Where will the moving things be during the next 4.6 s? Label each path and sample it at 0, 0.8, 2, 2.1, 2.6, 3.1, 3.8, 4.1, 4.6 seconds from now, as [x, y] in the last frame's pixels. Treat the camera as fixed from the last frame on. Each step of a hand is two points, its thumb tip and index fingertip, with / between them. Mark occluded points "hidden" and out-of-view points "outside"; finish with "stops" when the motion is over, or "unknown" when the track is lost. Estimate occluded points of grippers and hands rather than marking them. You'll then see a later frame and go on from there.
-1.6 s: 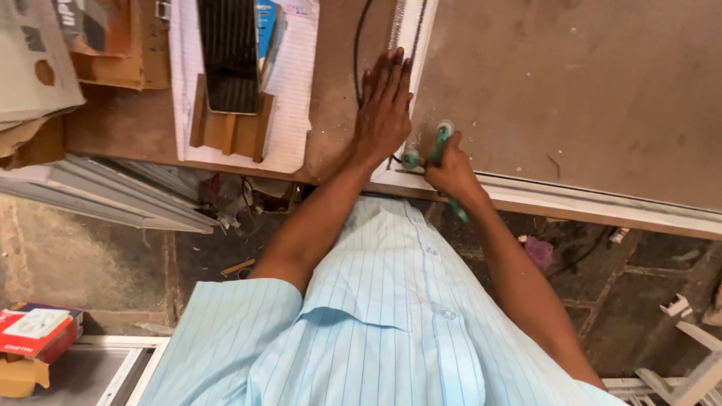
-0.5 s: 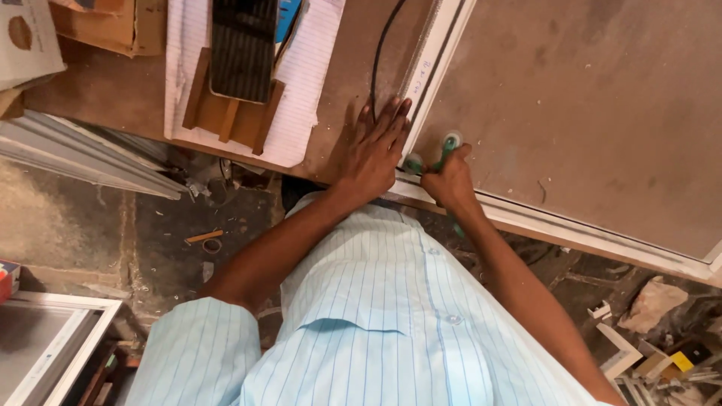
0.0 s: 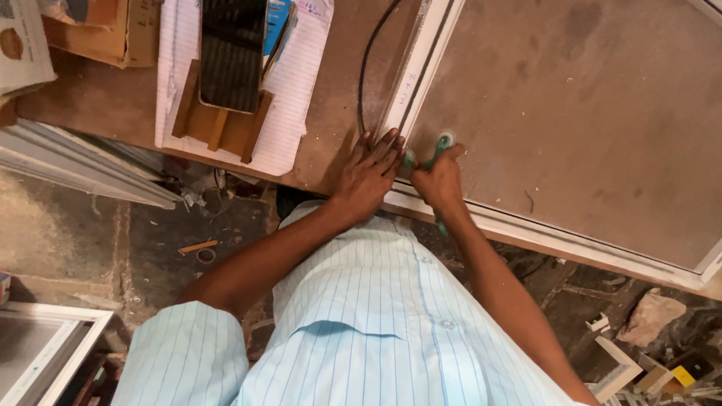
green Y-shaped spline roller: [432, 171] [455, 127] outside outside outside [559, 99] [489, 278] [499, 276] [486, 294]
black rubber spline cord: [368, 51] [368, 51] [368, 51] [368, 51] [368, 51] [368, 51] outside outside outside
left hand: [382, 179]/[400, 149] [392, 175]/[404, 152] [384, 184]/[396, 164] [385, 182]/[396, 165] [378, 177]/[395, 160] [374, 163]/[366, 149] [381, 168]/[362, 149] [399, 179]/[376, 162] [427, 186]/[407, 161]
right hand: [418, 165]/[458, 150] [442, 116]/[478, 113] outside outside outside [565, 78]/[575, 88] [502, 268]/[500, 268] [513, 267]/[509, 263] [496, 281]/[494, 279]

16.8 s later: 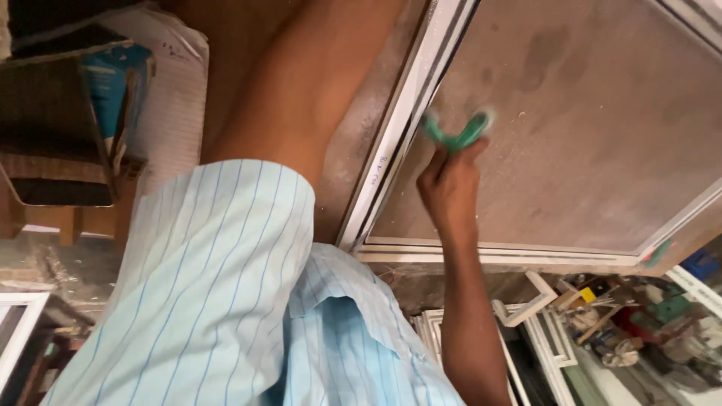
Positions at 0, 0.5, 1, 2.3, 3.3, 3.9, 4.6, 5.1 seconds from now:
green Y-shaped spline roller: [455, 144] [541, 3] [518, 33] outside [420, 225] [426, 279] [387, 272] [392, 243]
right hand: [443, 150]/[475, 139] outside [509, 30]/[543, 30] outside [409, 227]/[425, 222] [419, 281]/[440, 271] [382, 274]/[401, 267] [385, 249]/[409, 241]

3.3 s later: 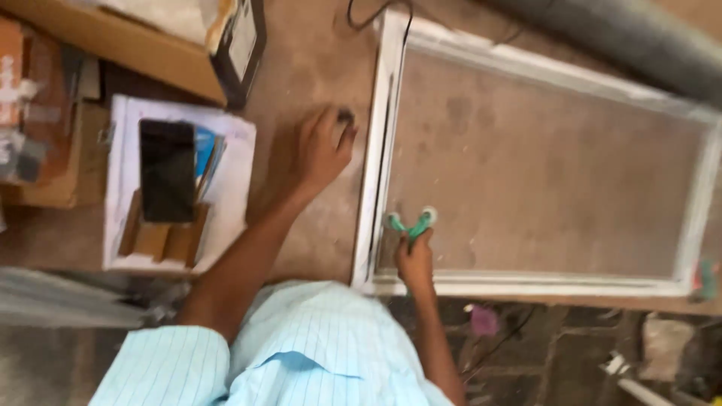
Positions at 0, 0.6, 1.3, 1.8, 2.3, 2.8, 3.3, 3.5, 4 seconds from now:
green Y-shaped spline roller: [412, 235] [440, 296] [402, 292] [397, 263] [405, 191] [418, 107] [416, 53] [415, 94] [493, 350]
left hand: [354, 127]/[346, 120] [384, 234]/[362, 235] [374, 226]/[363, 238] [375, 227]/[365, 239] [374, 227]/[365, 237] [375, 226]/[363, 236] [376, 221]/[363, 233] [373, 226]/[365, 236] [368, 218]/[359, 225]
right hand: [402, 237]/[417, 234] [429, 290]/[447, 282] [393, 288]/[409, 281] [390, 265]/[409, 254] [396, 190]/[418, 185] [403, 110]/[434, 105] [401, 67]/[439, 47] [403, 101]/[437, 89] [486, 339]/[478, 342]

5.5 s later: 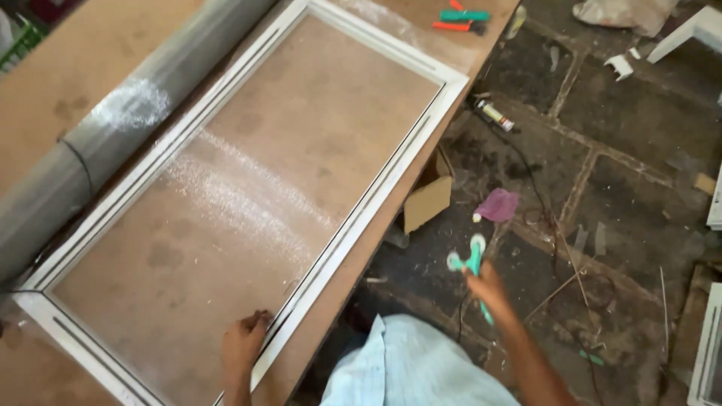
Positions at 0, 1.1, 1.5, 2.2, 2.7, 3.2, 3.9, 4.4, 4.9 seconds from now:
green Y-shaped spline roller: [473, 268] [399, 23] [395, 21] [395, 21] [395, 21] [395, 21] hidden hidden hidden
green utility knife: [464, 16] [464, 16] [456, 23] outside [382, 160] [250, 329] [298, 321] [256, 350] [144, 387]
right hand: [463, 269]/[471, 272] [404, 29]/[414, 18] [438, 44]/[451, 16] outside [389, 150]/[395, 135] [281, 289]/[281, 274] [327, 292]/[320, 298] [286, 338]/[266, 325] [177, 369]/[177, 357]

